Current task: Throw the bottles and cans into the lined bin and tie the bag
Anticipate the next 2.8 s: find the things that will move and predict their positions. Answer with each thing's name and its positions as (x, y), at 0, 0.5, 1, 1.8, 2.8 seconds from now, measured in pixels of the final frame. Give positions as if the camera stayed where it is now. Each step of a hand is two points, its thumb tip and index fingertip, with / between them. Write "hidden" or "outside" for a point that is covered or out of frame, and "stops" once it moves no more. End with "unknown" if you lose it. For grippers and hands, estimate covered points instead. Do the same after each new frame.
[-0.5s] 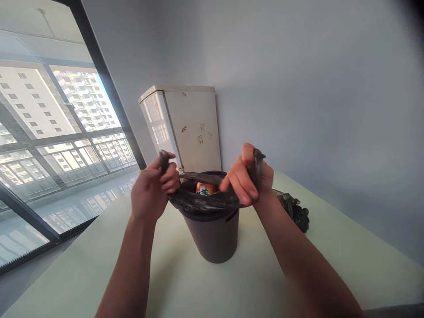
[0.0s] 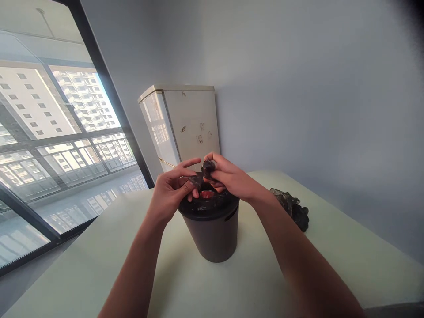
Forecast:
left hand: (200, 181)/(200, 181) (199, 175)/(198, 172) (204, 183)/(203, 182) (198, 177)/(204, 181) (189, 173)/(189, 170)
right hand: (206, 174)/(207, 168) (199, 176)/(201, 176) (197, 175)/(200, 172) (198, 170)/(209, 168) (219, 176)/(227, 183)

